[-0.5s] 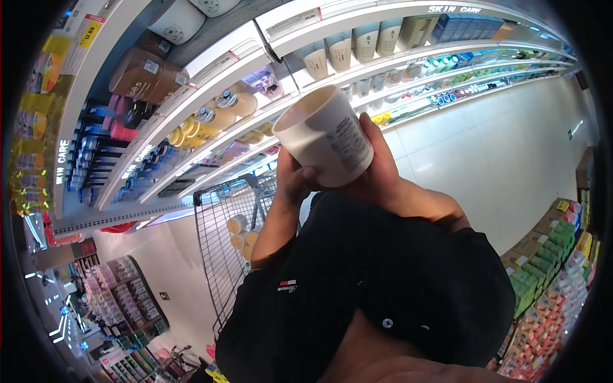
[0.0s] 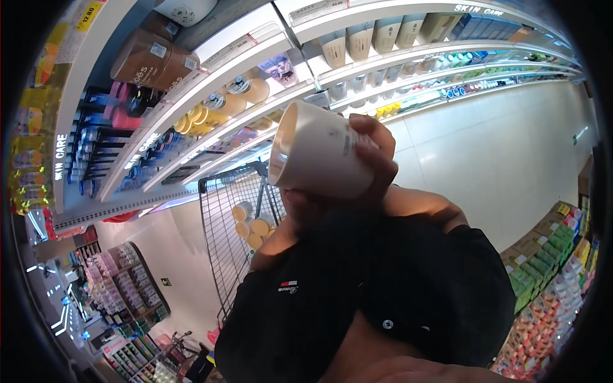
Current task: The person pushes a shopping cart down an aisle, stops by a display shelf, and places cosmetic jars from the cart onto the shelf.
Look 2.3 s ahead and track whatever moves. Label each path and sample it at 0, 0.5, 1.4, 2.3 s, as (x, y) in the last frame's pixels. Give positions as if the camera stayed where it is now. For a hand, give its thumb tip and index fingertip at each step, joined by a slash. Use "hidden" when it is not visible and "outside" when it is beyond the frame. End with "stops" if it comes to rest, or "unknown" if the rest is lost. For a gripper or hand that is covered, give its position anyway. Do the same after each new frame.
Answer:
white cosmetic jar with tan lid: (319, 151) (299, 181) (309, 183) (276, 120)
left hand: (300, 202)/(316, 137) (236, 212)/(307, 132) (286, 213)/(307, 151) (264, 193)/(262, 127)
right hand: (296, 197)/(366, 142) (305, 234)/(343, 147) (327, 217)/(326, 142) (279, 171)/(264, 59)

